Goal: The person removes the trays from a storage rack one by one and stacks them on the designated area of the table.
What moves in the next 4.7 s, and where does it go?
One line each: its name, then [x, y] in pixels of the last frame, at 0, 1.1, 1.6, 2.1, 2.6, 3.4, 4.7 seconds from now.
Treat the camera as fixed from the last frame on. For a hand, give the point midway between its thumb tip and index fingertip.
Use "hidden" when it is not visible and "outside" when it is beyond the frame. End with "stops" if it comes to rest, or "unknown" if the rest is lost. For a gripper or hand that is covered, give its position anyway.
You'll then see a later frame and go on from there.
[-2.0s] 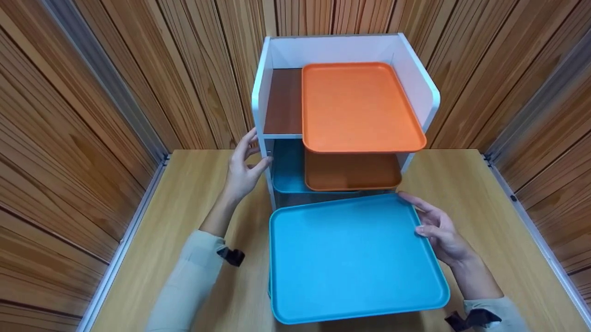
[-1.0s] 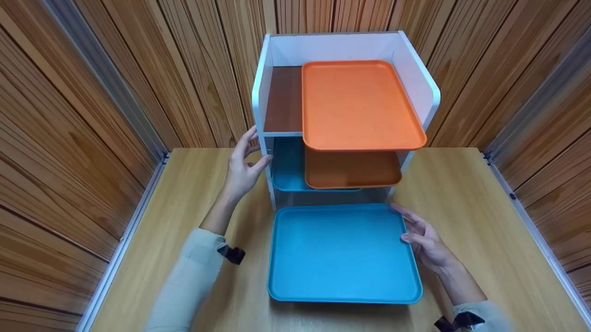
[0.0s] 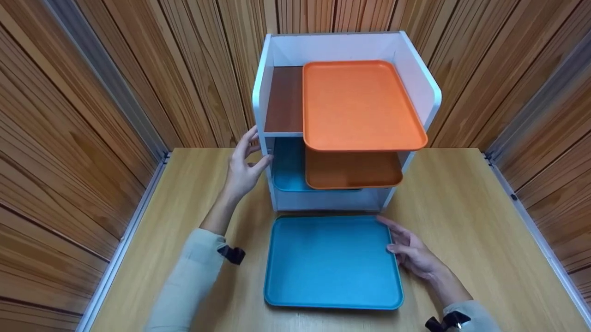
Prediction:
right hand: [387, 232] [390, 228] [389, 231] [388, 234] [401, 217] [417, 190] [392, 136]

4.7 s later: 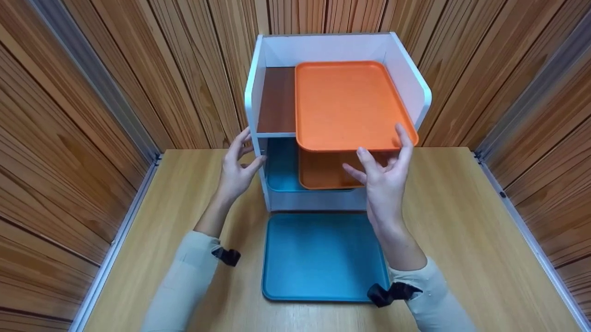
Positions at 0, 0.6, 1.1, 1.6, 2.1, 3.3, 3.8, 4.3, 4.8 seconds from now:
red-orange plastic tray: [349, 103] [349, 103] [350, 105] [348, 112] [350, 116] [352, 133] [359, 143] [360, 153] [361, 159]
right hand: [384, 136] [380, 130] [386, 130] [401, 136] [411, 147] [430, 159] [444, 163] [448, 165] [448, 158]

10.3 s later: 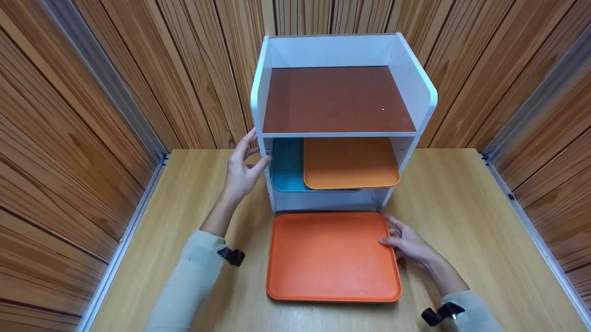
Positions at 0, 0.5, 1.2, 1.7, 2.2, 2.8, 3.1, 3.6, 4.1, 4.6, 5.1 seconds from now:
right hand: [384, 227] [383, 228] [383, 226] [393, 213] [400, 195] [390, 185] [385, 178] [387, 175] [386, 177] [397, 178] [398, 181]

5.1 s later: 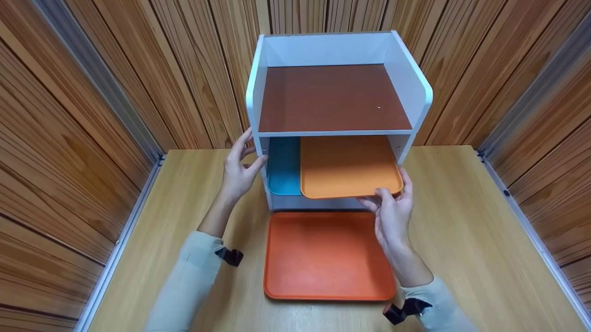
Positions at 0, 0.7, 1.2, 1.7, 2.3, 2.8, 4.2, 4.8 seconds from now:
light orange plastic tray: [348, 159] [349, 162] [349, 166] [348, 168] [353, 173] [354, 180] [354, 190] [354, 195]
right hand: [394, 179] [396, 183] [399, 184] [394, 190] [406, 193] [412, 198] [426, 196] [425, 192]

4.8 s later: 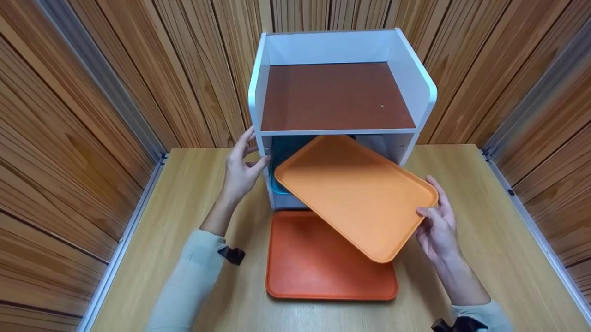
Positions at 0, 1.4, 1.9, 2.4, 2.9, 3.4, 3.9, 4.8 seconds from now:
light orange plastic tray: [356, 195] [355, 224] [351, 244] [352, 249] [346, 253] [342, 250] [340, 253] [334, 253]
right hand: [428, 191] [422, 202] [411, 208] [407, 211] [399, 214] [394, 215] [390, 220] [380, 219]

